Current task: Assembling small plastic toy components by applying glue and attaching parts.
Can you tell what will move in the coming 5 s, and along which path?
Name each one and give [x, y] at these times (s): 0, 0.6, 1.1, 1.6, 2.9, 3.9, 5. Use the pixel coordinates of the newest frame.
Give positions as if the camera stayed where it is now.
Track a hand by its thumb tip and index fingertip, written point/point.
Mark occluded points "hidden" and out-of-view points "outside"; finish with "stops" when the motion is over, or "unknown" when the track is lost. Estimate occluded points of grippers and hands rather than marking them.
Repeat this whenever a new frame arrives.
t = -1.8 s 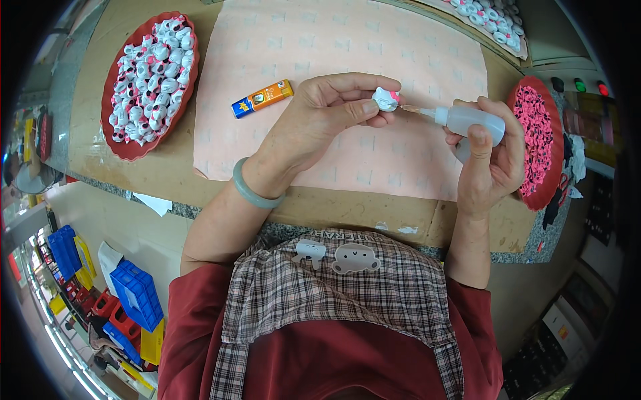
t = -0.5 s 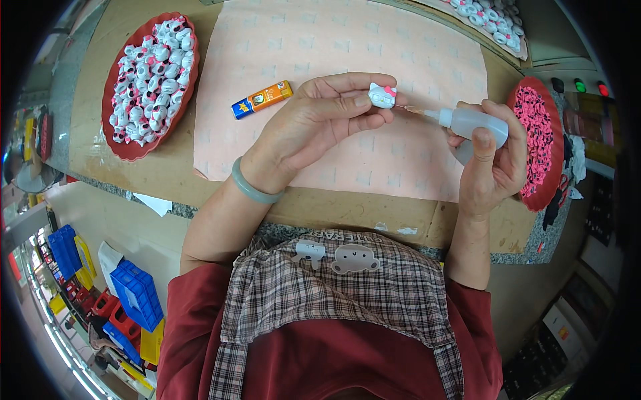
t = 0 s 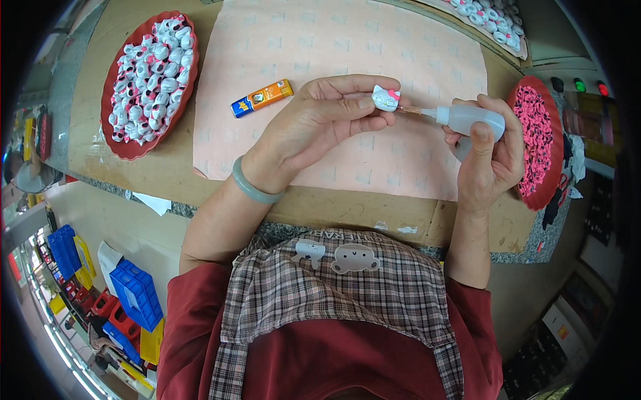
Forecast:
translucent glue bottle: [472, 121] [480, 88] outside outside [450, 96] [433, 115] [423, 110]
white toy cat head: [386, 98] [377, 89] [376, 82] hidden [378, 87] [378, 93] [373, 94]
pink toy sunglasses: hidden hidden hidden hidden [397, 99] [383, 102] [375, 105]
left hand: [372, 95]/[394, 85] [362, 90]/[383, 73] [360, 83]/[382, 66] unknown
right hand: [483, 122]/[482, 95] [468, 84]/[474, 72] outside outside [412, 97]/[420, 88] [391, 100]/[410, 96] [380, 103]/[406, 86]

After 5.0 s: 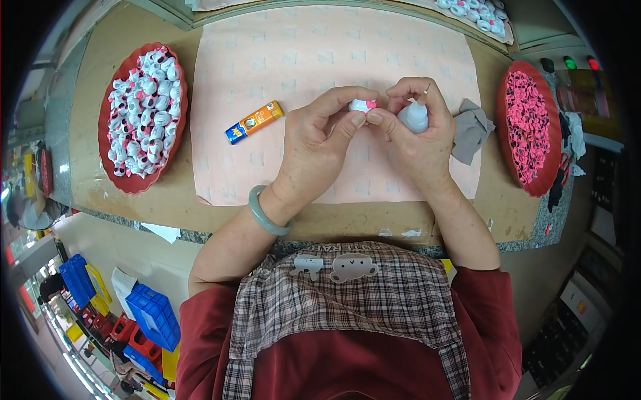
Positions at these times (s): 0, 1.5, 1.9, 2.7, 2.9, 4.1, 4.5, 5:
translucent glue bottle: [414, 116] [427, 124] [422, 123] [429, 117] [434, 112] [406, 110] [407, 106] [418, 99]
white toy cat head: [362, 106] [364, 99] [367, 104] [376, 98] [187, 74] hidden hidden hidden
pink toy sunglasses: [366, 117] [368, 101] [373, 111] hidden hidden hidden hidden hidden
handful of white toy cat heads: hidden hidden hidden hidden hidden hidden outside [351, 55]
left hand: [365, 116]/[373, 94] [351, 99]/[370, 85] [366, 120]/[374, 86] [355, 112]/[362, 83] [196, 89]/[187, 65] outside outside [350, 60]/[360, 48]
right hand: [370, 114]/[393, 93] [385, 116]/[394, 96] [381, 119]/[393, 96] [388, 112]/[399, 94] [397, 105]/[404, 89] [379, 108]/[382, 94] [380, 104]/[381, 88] [387, 99]/[388, 79]

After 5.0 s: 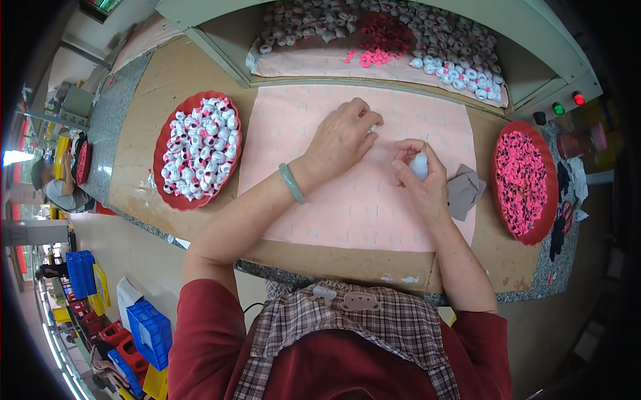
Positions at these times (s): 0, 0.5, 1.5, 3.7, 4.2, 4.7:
translucent glue bottle: [420, 165] [430, 149] [442, 151] [437, 173] stops
handful of white toy cat heads: [371, 129] [363, 129] [338, 133] stops
left hand: [370, 133]/[377, 123] [371, 130]/[382, 124] [368, 170]/[373, 146] unknown
right hand: [396, 166]/[397, 149] [415, 154]/[416, 125] [437, 151]/[442, 128] [442, 175]/[450, 143] [438, 177]/[445, 145] [434, 175]/[442, 147]

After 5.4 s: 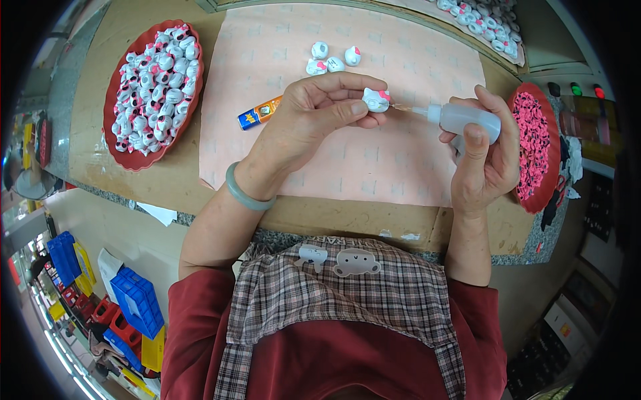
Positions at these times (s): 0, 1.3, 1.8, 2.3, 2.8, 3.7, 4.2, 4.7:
translucent glue bottle: [467, 121] [470, 121] [465, 118] [472, 91] outside [435, 38] [444, 74] [443, 104]
white toy cat head: [377, 100] [372, 95] [375, 99] [367, 92] [367, 86] [365, 85] [364, 85] [372, 94]
pink toy sunglasses: hidden hidden hidden hidden hidden [396, 26] [410, 67] [392, 102]
left hand: [366, 104]/[381, 85] [356, 95]/[376, 80] [360, 100]/[380, 84] [353, 93]/[372, 78] [350, 87]/[370, 72] [349, 86]/[370, 71] [347, 85]/[365, 69] [365, 99]/[377, 80]
right hand: [472, 122]/[481, 89] [481, 126]/[486, 88] [473, 119]/[478, 87] [471, 93]/[472, 73] [391, 3]/outside [410, 20]/[404, 21] [415, 66]/[410, 65] [405, 103]/[409, 95]

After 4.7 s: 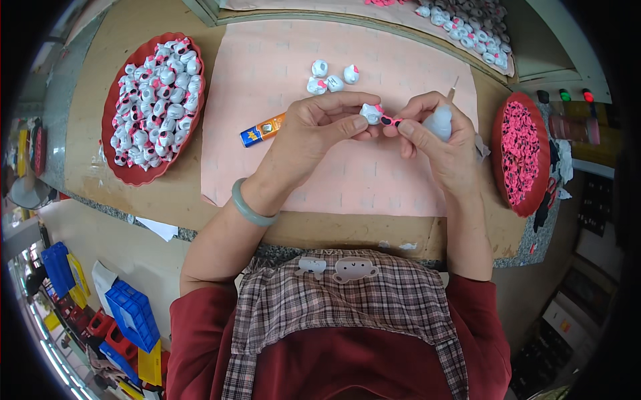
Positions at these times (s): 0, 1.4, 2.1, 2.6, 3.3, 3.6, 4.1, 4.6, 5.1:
translucent glue bottle: [439, 122] [413, 128] [427, 117] [427, 118] [432, 120] [435, 119] [435, 115] [422, 123] [433, 125]
white toy cat head: [372, 113] [372, 115] [390, 105] [385, 104] [390, 106] [394, 106] [394, 105] [374, 114] [384, 118]
pink toy sunglasses: [391, 121] [376, 123] hidden hidden hidden hidden hidden hidden [388, 123]
left hand: [366, 119]/[376, 100] [372, 124]/[383, 106] [386, 114]/[389, 105] [387, 114]/[391, 104] unknown
right hand: [403, 122]/[406, 114] [383, 124]/[396, 108] [397, 107]/[397, 106] [388, 104]/[396, 104] [394, 108]/[401, 109] [399, 106]/[402, 106] [409, 104]/[407, 106] [388, 109]/[392, 115] [401, 112]/[403, 117]

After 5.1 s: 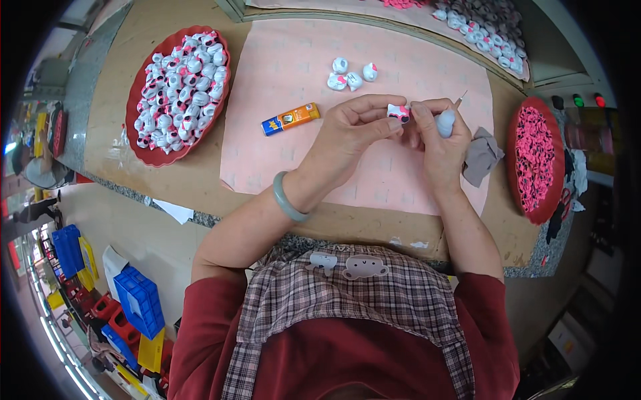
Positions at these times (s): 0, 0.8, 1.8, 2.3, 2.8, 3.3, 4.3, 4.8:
translucent glue bottle: [446, 122] [445, 116] [435, 117] [429, 120] [432, 122] [431, 116] [450, 104] [467, 113]
white toy cat head: [398, 113] [151, 81] hidden hidden hidden hidden hidden hidden
white toy cat head: [337, 82] [337, 82] [337, 82] [337, 82] [337, 82] [337, 82] [361, 98] [366, 103]
left hand: [393, 120]/[403, 101] [162, 84]/[157, 71] [136, 83]/[132, 68] [161, 63]/[163, 52] [171, 129]/[169, 96] [316, 77]/[326, 63] [366, 109]/[379, 85] [353, 108]/[369, 84]
right hand: [415, 108]/[417, 113] [419, 101]/[421, 108] [407, 106]/[410, 112] [400, 113]/[403, 115] [402, 114]/[405, 115] [405, 113]/[408, 96] [443, 100]/[445, 85] [458, 112]/[466, 86]

